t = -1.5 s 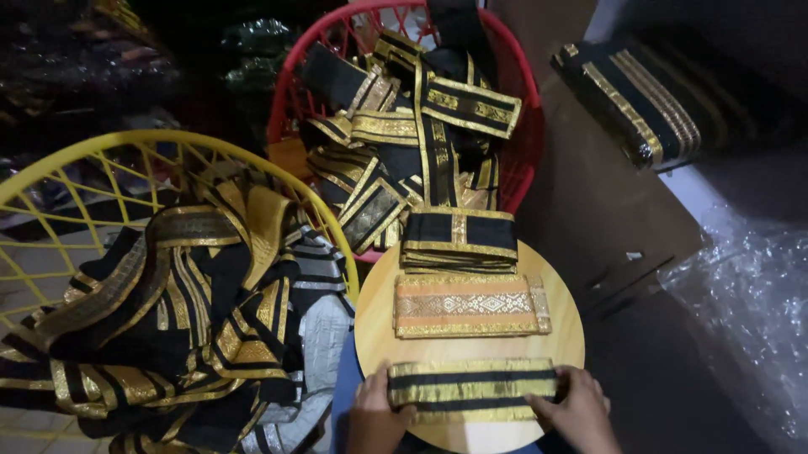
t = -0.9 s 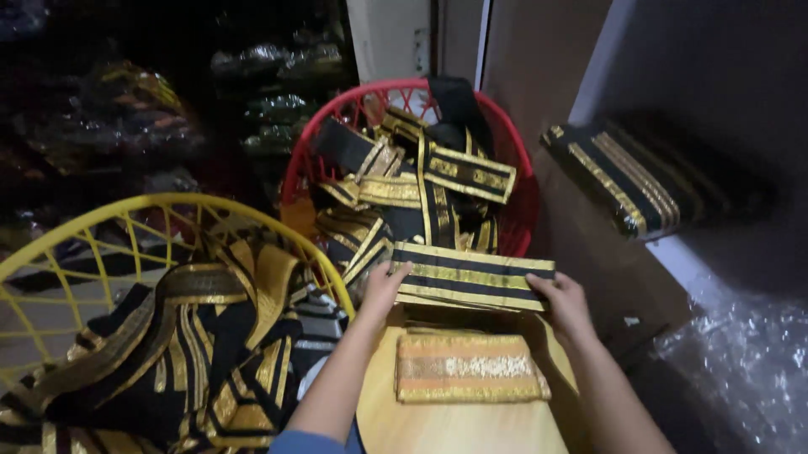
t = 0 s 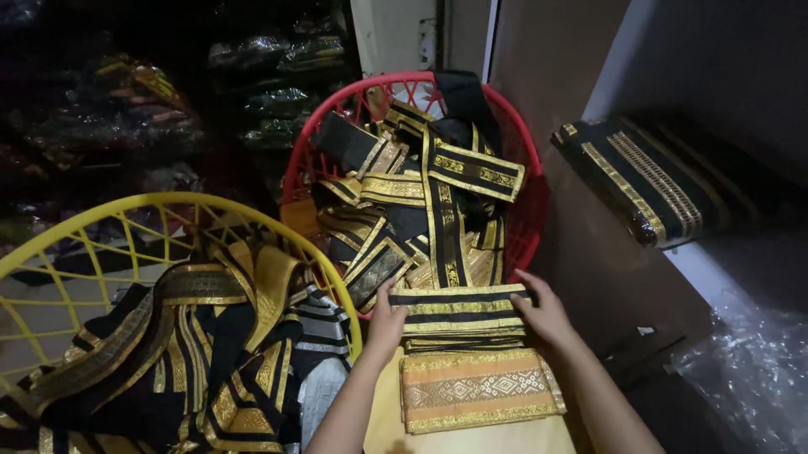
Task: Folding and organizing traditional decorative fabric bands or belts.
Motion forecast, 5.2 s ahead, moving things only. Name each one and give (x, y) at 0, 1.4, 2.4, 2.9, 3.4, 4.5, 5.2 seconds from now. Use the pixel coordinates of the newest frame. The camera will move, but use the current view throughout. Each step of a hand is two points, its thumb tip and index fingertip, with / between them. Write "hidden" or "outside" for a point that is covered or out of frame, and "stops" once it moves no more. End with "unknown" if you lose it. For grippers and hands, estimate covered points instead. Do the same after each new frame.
tan and gold brocade band: (444, 269) (444, 269) (444, 269) (444, 269) (410, 274) (416, 270) (411, 221)
left hand: (407, 309)/(394, 280) (452, 318)/(440, 288) (445, 304)/(426, 269) (415, 259)/(408, 248) (407, 287)/(408, 270) (412, 275)/(408, 273) (411, 223)/(397, 222)
right hand: (513, 296)/(516, 269) (461, 315)/(461, 286) (461, 312)/(465, 278) (443, 269)/(428, 241) (424, 276)/(422, 268) (425, 270)/(420, 270) (430, 216)/(432, 210)

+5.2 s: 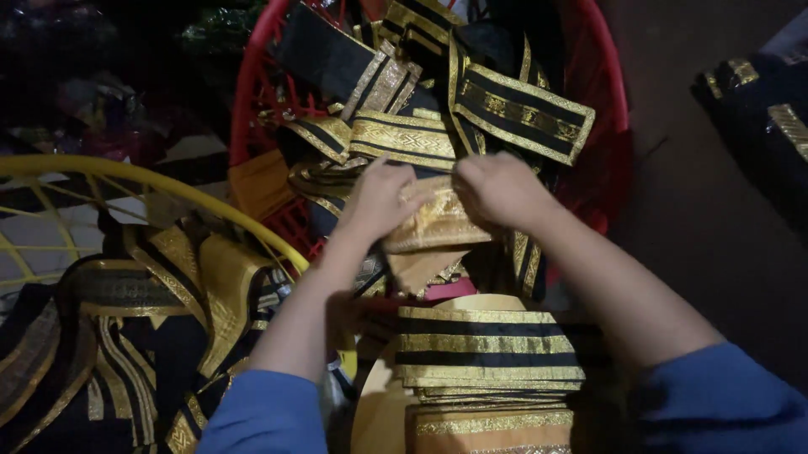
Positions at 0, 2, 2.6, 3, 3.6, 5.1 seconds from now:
tan and gold brocade band: (436, 217) outside (356, 442) outside outside outside
left hand: (432, 199)/(409, 195) outside (35, 411)/(27, 397) (162, 423)/(69, 426) outside outside/(154, 453)
right hand: (462, 189)/(465, 178) outside (697, 404)/(727, 397) unknown

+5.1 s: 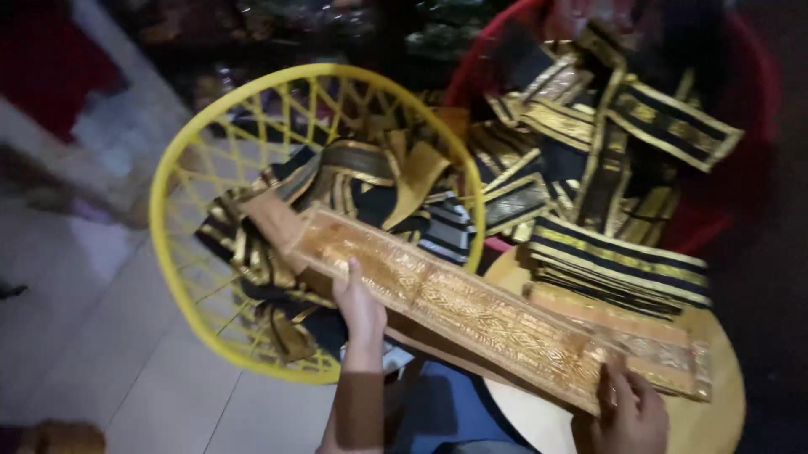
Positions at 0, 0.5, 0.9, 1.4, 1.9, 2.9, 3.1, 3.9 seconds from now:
tan and gold brocade band: (448, 303) (432, 311) (429, 318) (432, 322) (482, 333) (528, 364) (533, 372) (545, 374)
left hand: (352, 260)/(346, 248) (293, 246)/(279, 245) (293, 254)/(292, 257) (268, 259)/(270, 267) (288, 273)/(291, 268) (346, 304)/(344, 298) (344, 308)/(336, 297) (378, 327)/(376, 306)
right hand: (599, 403)/(611, 360) (573, 421)/(590, 388) (565, 409)/(580, 385) unknown

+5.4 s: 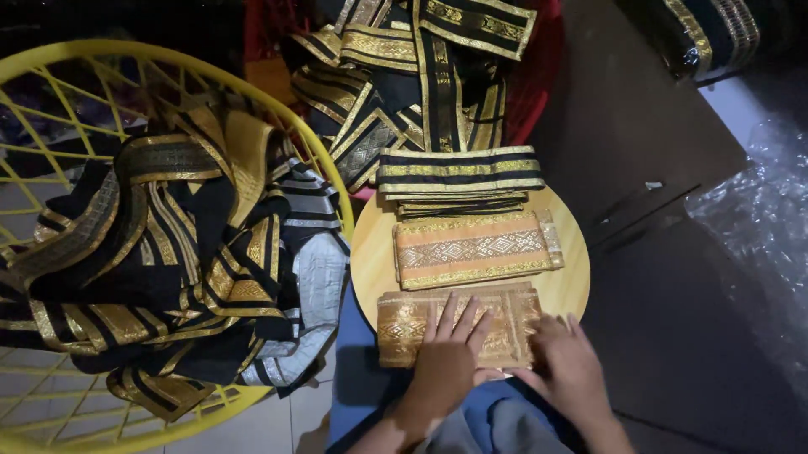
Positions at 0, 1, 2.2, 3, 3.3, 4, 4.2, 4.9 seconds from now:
tan and gold brocade band: (460, 327) (489, 330) (474, 329) (473, 325) (473, 326) (474, 329) (469, 327) (485, 340)
left hand: (499, 377)/(490, 312) (401, 342)/(409, 321) (473, 379)/(452, 316) (440, 370)/(446, 326) (423, 369)/(439, 346) (443, 358)/(433, 314) (430, 355)/(418, 317) (427, 354)/(432, 339)
right hand: (510, 373)/(525, 340) (550, 341)/(548, 322) (478, 367)/(482, 315) (493, 370)/(471, 335) (503, 368)/(472, 341) (497, 347)/(504, 303) (518, 340)/(537, 300) (547, 337)/(553, 306)

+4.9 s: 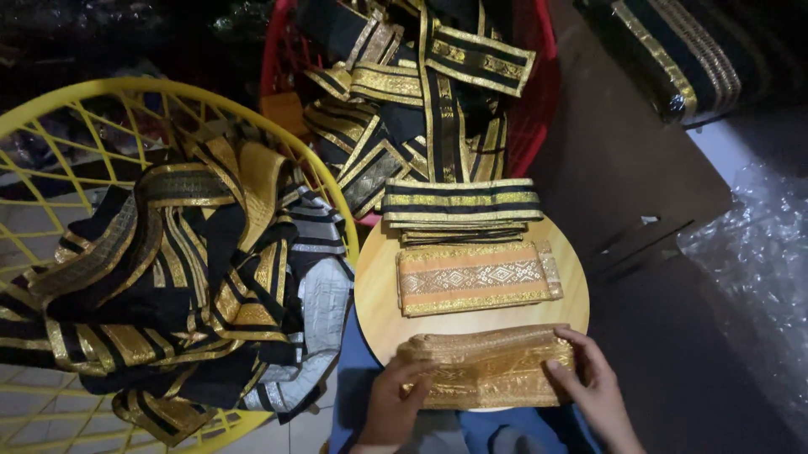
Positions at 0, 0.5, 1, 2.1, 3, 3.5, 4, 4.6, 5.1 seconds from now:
tan and gold brocade band: (487, 367) (473, 279) (469, 273) (463, 278) stops
left hand: (430, 381)/(434, 366) (421, 299)/(414, 261) (450, 291)/(445, 252) (463, 310)/(430, 252) (450, 324)/(435, 256) (446, 322)/(427, 258) (454, 321)/(429, 262) (458, 304)/(435, 253) (424, 296)/(395, 245)
right hand: (549, 365)/(555, 334) (530, 278)/(535, 255) (481, 282)/(476, 249) (483, 289)/(507, 239) (482, 318)/(505, 250) (482, 317)/(501, 250) (474, 316)/(486, 254) (460, 307)/(469, 254) (438, 302)/(443, 242)

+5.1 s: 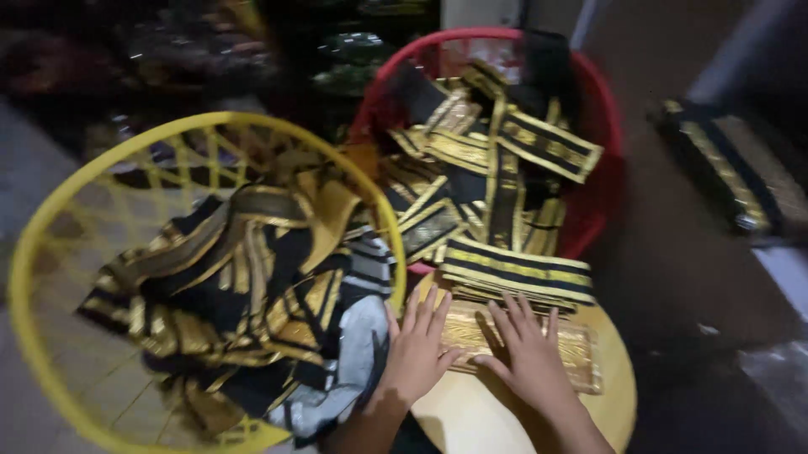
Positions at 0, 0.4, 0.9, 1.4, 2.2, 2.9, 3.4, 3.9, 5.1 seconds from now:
black band with wide gold stripes: (290, 330) (290, 330) (290, 330) (290, 330) (276, 281) (291, 259) (275, 235) (225, 207) (200, 242)
left hand: (463, 349)/(444, 294) (357, 365)/(311, 306) (277, 362)/(219, 320) (272, 335)/(234, 305) (258, 309)/(252, 305) (299, 270)/(303, 256) (267, 219)/(260, 207) (168, 192)/(173, 160) (113, 253)/(132, 216)
right hand: (474, 359)/(489, 300) (399, 345)/(399, 285) (324, 336)/(299, 280) (301, 314)/(264, 280) (304, 266)/(295, 250) (290, 277)/(300, 264) (296, 284)/(294, 233) (282, 260)/(294, 209) (292, 236)/(266, 229)

